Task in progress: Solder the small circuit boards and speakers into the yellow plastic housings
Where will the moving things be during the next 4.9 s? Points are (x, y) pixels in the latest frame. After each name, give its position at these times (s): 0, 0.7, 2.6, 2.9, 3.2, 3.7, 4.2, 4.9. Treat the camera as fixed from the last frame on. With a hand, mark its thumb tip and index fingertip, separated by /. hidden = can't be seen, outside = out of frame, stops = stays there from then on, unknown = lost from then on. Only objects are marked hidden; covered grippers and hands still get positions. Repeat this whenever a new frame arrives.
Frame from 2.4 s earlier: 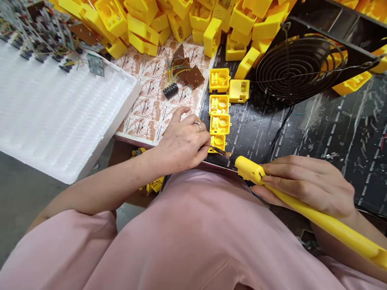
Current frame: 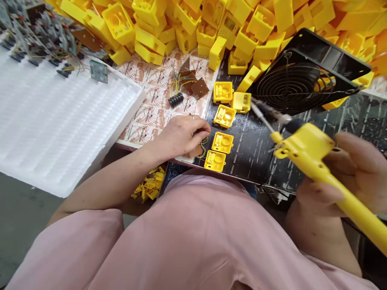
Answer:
yellow soldering gun: (320, 171) (282, 186) hidden (284, 193) (273, 159) (259, 121) (236, 111) (242, 117)
yellow plastic housing: (224, 116) (224, 116) (224, 116) (224, 116) (224, 116) (224, 116) (223, 118) (221, 127)
small circuit board with wired speaker: (199, 88) (199, 88) (199, 88) (199, 88) (199, 88) (199, 88) outside (192, 104)
left hand: (205, 131)/(207, 133) (211, 134)/(211, 134) (212, 142)/(209, 146) (214, 141)/(208, 146) (214, 141)/(207, 146) (197, 95)/(207, 90) unknown
right hand: (307, 177)/(340, 134) (259, 178)/(273, 173) unknown

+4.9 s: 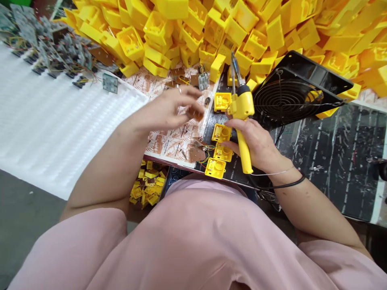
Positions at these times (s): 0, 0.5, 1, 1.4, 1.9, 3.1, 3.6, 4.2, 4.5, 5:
yellow soldering gun: (241, 125) (288, 164) (307, 170) (292, 169) (268, 174) (286, 169) (271, 173) (285, 173) (283, 172) (289, 169)
left hand: (191, 115)/(201, 115) (201, 119)/(191, 120) (192, 114)/(189, 117) (211, 126)/(210, 129) (211, 126)/(210, 129) (211, 128)/(212, 125) (215, 125)/(213, 130) (217, 125)/(213, 131) (216, 125)/(212, 131) (207, 122)/(207, 123)
right hand: (223, 141)/(222, 127) (257, 155)/(262, 159) (284, 169)/(310, 136) (270, 158)/(292, 140) (244, 164)/(257, 167) (262, 161)/(283, 147) (247, 161)/(261, 165) (254, 164)/(273, 166) (260, 164)/(276, 153) (265, 161)/(285, 145)

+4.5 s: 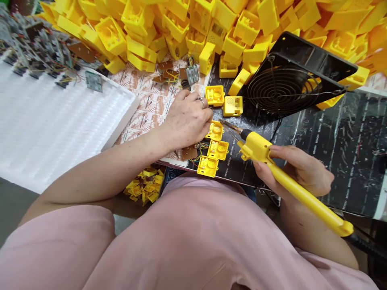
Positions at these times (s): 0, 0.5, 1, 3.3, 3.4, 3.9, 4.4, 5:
yellow soldering gun: (275, 170) (282, 166) (283, 167) hidden (284, 139) (232, 109) (260, 157) (257, 155)
yellow plastic housing: (215, 95) (215, 95) (215, 95) (215, 95) (215, 96) (211, 150) stops
yellow plastic housing: (233, 106) (233, 106) (233, 106) (233, 106) (233, 106) (232, 131) (232, 160) (233, 158)
yellow plastic housing: (239, 82) (239, 82) (239, 82) (239, 82) (239, 82) (239, 82) (237, 77) (213, 127)
left hand: (208, 122)/(205, 127) (198, 118)/(198, 119) (200, 129)/(199, 132) (181, 146)/(181, 147) (201, 111)/(205, 108) (206, 147)/(204, 142) (228, 91)/(231, 81) (207, 121)/(217, 114)
right hand: (252, 161)/(267, 150) (259, 158)/(278, 141) (255, 160)/(267, 145) unknown

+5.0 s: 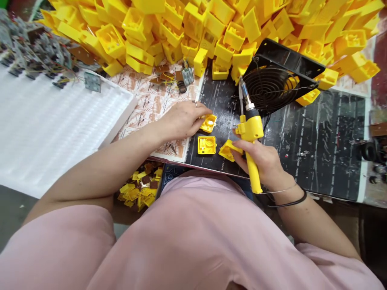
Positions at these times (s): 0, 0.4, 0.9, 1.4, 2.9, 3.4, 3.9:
yellow soldering gun: (250, 147) (251, 149) (241, 154) (229, 148) (231, 146) (262, 162) hidden
yellow plastic housing: (207, 145) (207, 145) (203, 125) (210, 129) stops
yellow plastic housing: (229, 151) (227, 146) (217, 147) (207, 148) stops
yellow plastic housing: (209, 123) (208, 128) (198, 111) (208, 114) stops
left hand: (203, 118)/(212, 113) (206, 152)/(215, 121) (208, 136)/(204, 106) (209, 131)/(212, 114) (195, 138)/(196, 141) stops
right hand: (234, 149)/(232, 146) (226, 161)/(230, 146) (222, 162)/(225, 147) (213, 158)/(212, 148) (210, 158)/(211, 145) (225, 172)/(226, 151) unknown

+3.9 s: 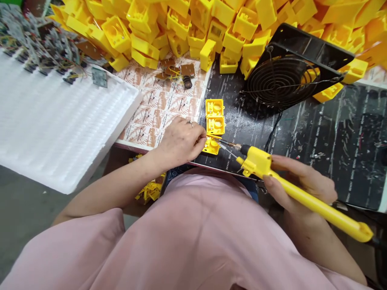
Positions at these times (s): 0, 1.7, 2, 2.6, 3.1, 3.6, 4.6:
yellow soldering gun: hidden hidden (276, 186) (276, 192) (306, 154) (288, 145) (238, 129)
yellow plastic housing: (215, 125) (215, 125) (215, 125) (215, 125) (215, 125) (215, 125) (217, 135)
small circuit board with wired speaker: (168, 64) (168, 64) (168, 64) (168, 64) (168, 64) (169, 80) (170, 114)
left hand: (201, 135)/(200, 138) (202, 134)/(202, 136) (200, 143)/(198, 147) (200, 144)/(197, 147) (201, 145)/(198, 148) (172, 70)/(170, 65) (190, 107)/(189, 109)

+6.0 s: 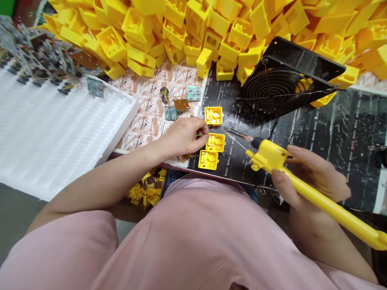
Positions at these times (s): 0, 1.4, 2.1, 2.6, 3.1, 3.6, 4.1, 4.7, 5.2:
yellow soldering gun: hidden hidden (287, 177) (293, 180) (285, 185) (284, 182) (285, 183) (289, 176) (298, 180)
left hand: (203, 135)/(204, 136) (206, 133)/(205, 136) (206, 135)/(207, 135) (206, 137)/(206, 140) (203, 143)/(200, 148) (203, 143)/(199, 147) (203, 144)/(199, 148) (203, 144)/(199, 147) (195, 151)/(194, 153)

